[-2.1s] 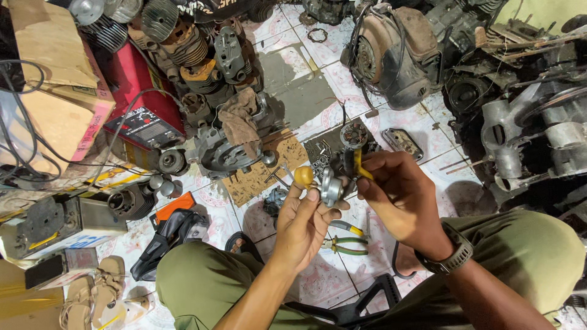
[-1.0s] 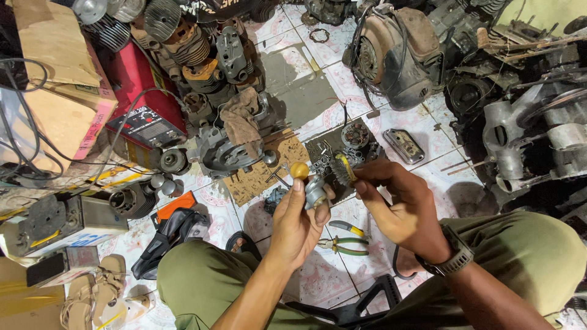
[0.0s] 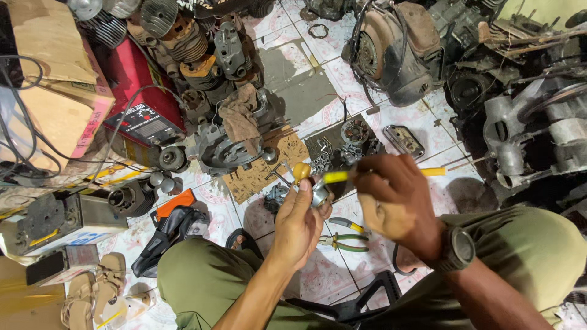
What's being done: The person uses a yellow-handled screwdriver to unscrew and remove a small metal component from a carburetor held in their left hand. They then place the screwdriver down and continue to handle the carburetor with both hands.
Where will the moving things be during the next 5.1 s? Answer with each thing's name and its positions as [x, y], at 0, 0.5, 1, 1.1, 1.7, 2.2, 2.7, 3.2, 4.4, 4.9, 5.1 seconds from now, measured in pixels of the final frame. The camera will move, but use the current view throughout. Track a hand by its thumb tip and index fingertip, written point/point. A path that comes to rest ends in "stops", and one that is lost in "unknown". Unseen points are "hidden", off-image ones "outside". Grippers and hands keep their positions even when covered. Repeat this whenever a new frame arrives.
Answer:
carburetor cover with yellow float: [313, 187] [313, 186] [307, 183] [303, 179] [302, 180] [322, 184] [336, 188] [342, 189] [338, 191] [340, 197] [338, 202]
yellow-handled wire brush: [367, 174] [363, 181] [364, 164] [360, 177] [353, 178] [362, 171] [377, 168] [388, 181] [376, 177] [380, 183] [377, 191]
left hand: [301, 181]/[320, 180] [302, 179]/[321, 174] [303, 186]/[317, 173] [303, 188]/[312, 171] [309, 190]/[312, 169] [323, 198]/[323, 171] [327, 204]/[324, 191] [328, 212]/[327, 169] [317, 193]/[335, 173] [322, 201]/[345, 184] [324, 209]/[345, 194]
right hand: [358, 181]/[357, 189] [353, 184]/[355, 196] [372, 173]/[371, 175] [360, 184]/[362, 182] [359, 194]/[370, 186] [351, 195]/[366, 174] [356, 188]/[379, 169] [361, 187]/[391, 183] [362, 185]/[385, 176] [364, 195]/[390, 184] [361, 201]/[387, 189]

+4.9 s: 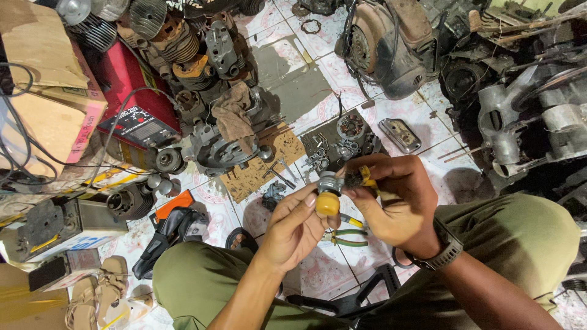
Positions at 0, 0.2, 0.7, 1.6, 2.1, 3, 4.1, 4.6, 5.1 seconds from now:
carburetor cover with yellow float: [328, 192] [327, 198] [324, 188] [321, 184] [325, 182] [317, 182] [302, 179] [304, 180] [311, 183]
yellow-handled wire brush: [365, 177] [362, 184] [368, 179] [356, 169] [359, 166] [357, 167] [340, 175] [352, 169] [363, 167]
left hand: [312, 198]/[335, 179] [315, 205]/[336, 189] [311, 199]/[309, 160] [310, 191]/[303, 171] [314, 187]/[313, 169] [324, 191]/[308, 167] [308, 183]/[296, 167] [309, 186]/[299, 164] [316, 186]/[312, 167]
right hand: [350, 189]/[375, 178] [346, 195]/[371, 182] [355, 190]/[375, 179] [350, 178]/[365, 169] [354, 175]/[370, 168] [359, 173]/[362, 162] [335, 178]/[338, 186] [351, 172]/[348, 172] [354, 183]/[348, 181]

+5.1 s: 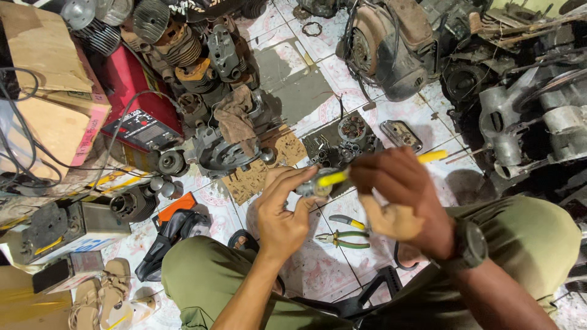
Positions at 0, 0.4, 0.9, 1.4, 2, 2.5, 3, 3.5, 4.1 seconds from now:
carburetor cover with yellow float: [315, 186] [315, 184] [316, 182] [313, 183] [299, 177] [307, 182] [305, 181] [304, 184] [312, 188]
yellow-handled wire brush: [367, 171] [378, 160] [369, 162] [341, 185] [348, 167] [344, 176] [341, 183] [341, 189] [342, 188]
left hand: [320, 189]/[315, 170] [317, 190]/[311, 169] [322, 188]/[313, 164] [320, 186]/[311, 170] [310, 185]/[291, 167] [313, 190]/[297, 171] [312, 192]/[295, 173] [303, 189]/[295, 178] [310, 191]/[306, 181]
right hand: [358, 186]/[351, 184] [370, 164]/[362, 171] [366, 167]/[362, 165] [347, 187]/[341, 191] [357, 175]/[355, 176] [350, 180]/[347, 183] [344, 189]/[349, 195] [339, 196]/[345, 204] [333, 194]/[342, 201]

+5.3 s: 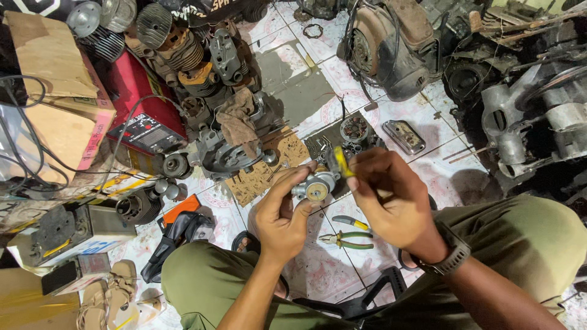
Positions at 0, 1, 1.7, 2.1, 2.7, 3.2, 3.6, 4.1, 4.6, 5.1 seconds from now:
carburetor cover with yellow float: [316, 187] [312, 187] [316, 190] [319, 190] [312, 186] [303, 184] [306, 183] [310, 184] [301, 183] [309, 185]
yellow-handled wire brush: [346, 168] [344, 178] [361, 166] [364, 160] [348, 174] [356, 165] [360, 168] [349, 170] [355, 173] [355, 175]
left hand: [317, 196]/[303, 170] [325, 204]/[275, 167] [321, 209]/[299, 176] [324, 208]/[306, 178] [316, 202]/[299, 177] [299, 199]/[291, 183] [304, 199]/[295, 182] [306, 200]/[300, 182] [300, 197]/[290, 182] [309, 198]/[297, 182]
right hand: [356, 178]/[356, 173] [340, 188]/[357, 182] [349, 181]/[367, 164] [354, 171]/[370, 157] [351, 174]/[352, 184] [365, 176]/[373, 180] [372, 180]/[377, 183] [353, 177]/[363, 184] [362, 180]/[372, 185] [349, 181]/[357, 184]

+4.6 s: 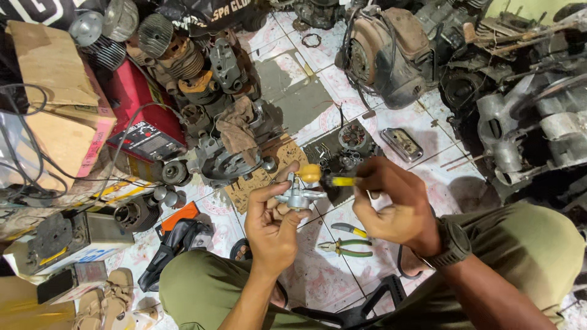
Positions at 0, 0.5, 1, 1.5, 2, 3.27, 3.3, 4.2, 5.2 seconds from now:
carburetor cover with yellow float: [299, 192] [307, 194] [302, 193] [306, 194] [310, 195] [297, 178] [297, 179] [293, 178] [313, 188]
yellow-handled wire brush: [352, 182] [352, 183] [353, 177] [352, 182] [353, 181] [352, 167] [352, 167] [351, 171] [347, 182]
left hand: [298, 205]/[288, 191] [307, 206]/[295, 191] [299, 210]/[290, 194] [304, 209]/[295, 194] [305, 210]/[297, 196] [279, 190]/[288, 182] [279, 190]/[287, 183] [269, 188]/[285, 176] [290, 195]/[306, 184]
right hand: [359, 189]/[369, 193] [346, 190]/[354, 193] [348, 184]/[357, 189] [347, 188]/[353, 189] [346, 187]/[356, 193] [355, 173]/[355, 173] [355, 173]/[355, 173] [355, 176]/[355, 171] [334, 200]/[351, 177]

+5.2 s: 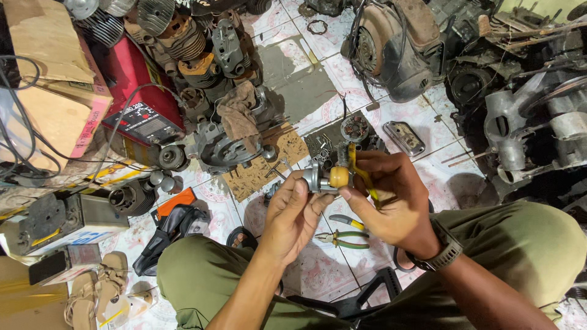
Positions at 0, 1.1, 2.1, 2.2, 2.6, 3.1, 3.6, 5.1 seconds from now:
carburetor cover with yellow float: [322, 179] [307, 175] [311, 174] [314, 175] [320, 178] [320, 177] [313, 176] [316, 182]
yellow-handled wire brush: [360, 173] [336, 184] [362, 160] [357, 159] [357, 156] [360, 160] [354, 163] [368, 170]
left hand: [297, 185]/[313, 175] [306, 192]/[296, 162] [285, 183]/[292, 163] [294, 183]/[302, 164] [299, 182]/[308, 163] [334, 208]/[304, 153] [321, 194]/[292, 151] [318, 206]/[300, 158]
right hand: [345, 192]/[364, 169] [340, 188]/[338, 198] [366, 170]/[371, 160] [362, 173]/[369, 163] [353, 178]/[353, 169] [344, 181]/[345, 165] [342, 186]/[349, 176] [339, 216]/[340, 165]

